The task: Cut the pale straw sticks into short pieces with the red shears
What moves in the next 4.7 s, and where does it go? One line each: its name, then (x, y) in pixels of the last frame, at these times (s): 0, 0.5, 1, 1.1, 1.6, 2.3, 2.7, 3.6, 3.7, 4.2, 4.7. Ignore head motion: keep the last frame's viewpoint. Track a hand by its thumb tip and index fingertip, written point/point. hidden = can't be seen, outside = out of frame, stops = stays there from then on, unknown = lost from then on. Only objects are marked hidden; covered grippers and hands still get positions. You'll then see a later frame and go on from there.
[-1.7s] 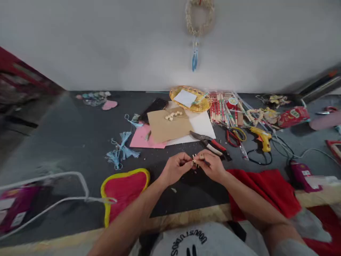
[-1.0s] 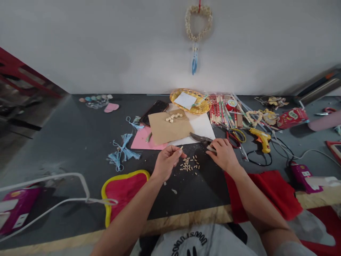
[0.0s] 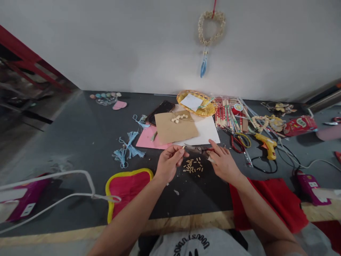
short pale straw piece: (183, 147) (183, 148) (184, 153) (185, 155) (186, 158) (187, 153) (188, 155) (186, 153) (187, 154) (188, 157) (187, 157)
left hand: (185, 150)/(183, 152) (186, 151)/(184, 154) (187, 154)/(185, 158) (188, 155)/(185, 160) (191, 158)/(185, 161) (190, 156)/(187, 157) (190, 158)/(186, 160) (189, 155)/(187, 156) (190, 155)/(187, 159) (190, 160)/(186, 163) (188, 160)/(187, 163)
right hand: (215, 160)/(207, 155) (212, 161)/(206, 156) (210, 161)/(205, 148) (209, 161)/(205, 147) (209, 159)/(203, 148) (211, 155)/(206, 146) (212, 159)/(205, 149) (211, 157)/(206, 147) (212, 158)/(205, 147) (212, 159)/(204, 148) (210, 158)/(204, 150)

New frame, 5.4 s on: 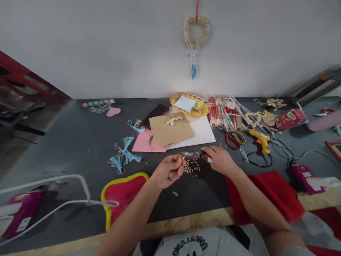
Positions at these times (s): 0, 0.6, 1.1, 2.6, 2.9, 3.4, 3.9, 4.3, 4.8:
red-handled shears: (202, 156) (208, 144) (211, 146) stops
short pale straw piece: (183, 159) (181, 156) (193, 162) (178, 149) (178, 149) (179, 149) (178, 149) (179, 149) (183, 150)
left hand: (184, 161)/(183, 165) (179, 161)/(179, 167) (191, 164)/(193, 166) (178, 150)/(180, 150) (178, 150)/(180, 150) (178, 150)/(180, 150) (178, 149)/(180, 150) (178, 150)/(180, 150) (183, 152)/(184, 151)
right hand: (207, 156)/(201, 149) (211, 150)/(210, 139) (200, 159)/(198, 164) (207, 153)/(200, 153) (208, 152)/(202, 151) (207, 152)/(201, 153) (191, 175)/(185, 168) (206, 153)/(201, 152) (199, 158)/(196, 157)

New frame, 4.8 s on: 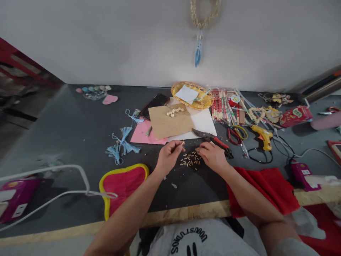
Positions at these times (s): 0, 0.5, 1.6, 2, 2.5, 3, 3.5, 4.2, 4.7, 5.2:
short pale straw piece: (183, 144) (192, 152) (193, 155) stops
left hand: (183, 146)/(184, 144) (195, 153)/(195, 155) (195, 158)/(194, 162) stops
right hand: (199, 152)/(196, 150) (197, 155)/(196, 156) stops

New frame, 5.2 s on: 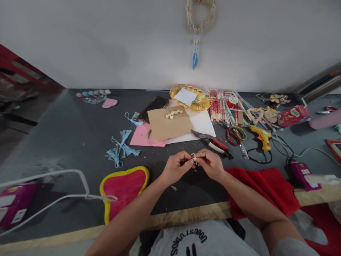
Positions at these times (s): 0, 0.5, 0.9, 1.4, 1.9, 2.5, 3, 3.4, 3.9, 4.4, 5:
red-handled shears: (212, 142) (212, 142) (212, 142) (210, 140) (212, 137) (199, 149) (197, 149) (198, 151) (199, 151) (198, 152) (201, 150)
short pale straw piece: (194, 159) (194, 159) (190, 153) (185, 147) (182, 145) (173, 141) (175, 144) (178, 146) (179, 149) (177, 151) (180, 150)
left hand: (194, 161)/(192, 164) (194, 161)/(192, 164) (191, 156)/(189, 159) (185, 149)/(184, 153) (182, 146)/(181, 152) (176, 143)/(175, 145) (179, 145)/(177, 149) (181, 148)/(180, 153) (182, 150)/(180, 157) (182, 152)/(177, 157) (183, 151)/(184, 155)
right hand: (196, 159)/(193, 159) (196, 159)/(194, 159) (197, 157)/(191, 155) (209, 148)/(211, 144) (212, 142)/(214, 144) (210, 159)/(200, 155) (207, 158)/(198, 151) (202, 157)/(199, 143) (206, 155)/(199, 143) (204, 154)/(198, 145) (206, 154)/(200, 142)

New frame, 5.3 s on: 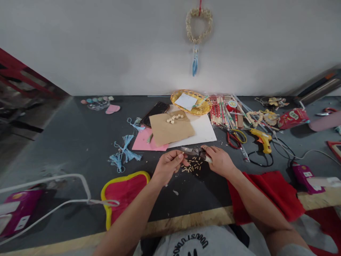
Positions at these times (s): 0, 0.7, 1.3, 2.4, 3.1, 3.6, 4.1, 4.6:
red-handled shears: (202, 154) (202, 155) (202, 155) (203, 153) (201, 156) (208, 149) (214, 143) (214, 143)
short pale straw piece: (182, 153) (182, 155) (182, 155) (182, 152) (182, 158) (173, 156) (192, 161) (193, 163)
left hand: (185, 154)/(185, 157) (186, 158)/(185, 162) (186, 156)/(184, 160) (184, 153)/(183, 156) (183, 161)/(182, 164) (175, 160)/(175, 164) (192, 163)/(192, 165) (191, 166)/(194, 168)
right hand: (208, 157)/(201, 147) (207, 158)/(200, 148) (208, 156)/(201, 147) (208, 155)/(201, 146) (207, 159)/(199, 150) (209, 151)/(206, 140) (207, 151)/(205, 152) (195, 164)/(197, 169)

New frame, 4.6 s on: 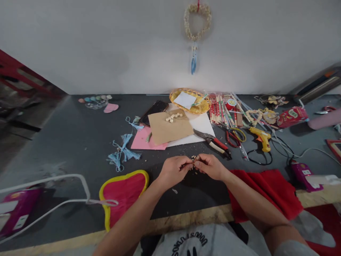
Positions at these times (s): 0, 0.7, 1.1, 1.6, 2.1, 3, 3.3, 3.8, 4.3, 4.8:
short pale straw piece: (192, 161) (183, 151) (180, 148) (185, 150) (192, 157) (192, 160) stops
left hand: (190, 165)/(193, 166) (183, 154)/(185, 155) (179, 151)/(180, 149) (184, 153)/(185, 151) (192, 160)/(194, 159) (195, 160)/(193, 164) (195, 162)/(193, 167) (196, 164)/(194, 167) (196, 164)/(193, 164) (195, 163)/(191, 165)
right hand: (194, 163)/(196, 168) (199, 156)/(198, 157) (204, 154)/(197, 155) (200, 156)/(198, 157) (197, 160)/(195, 161) stops

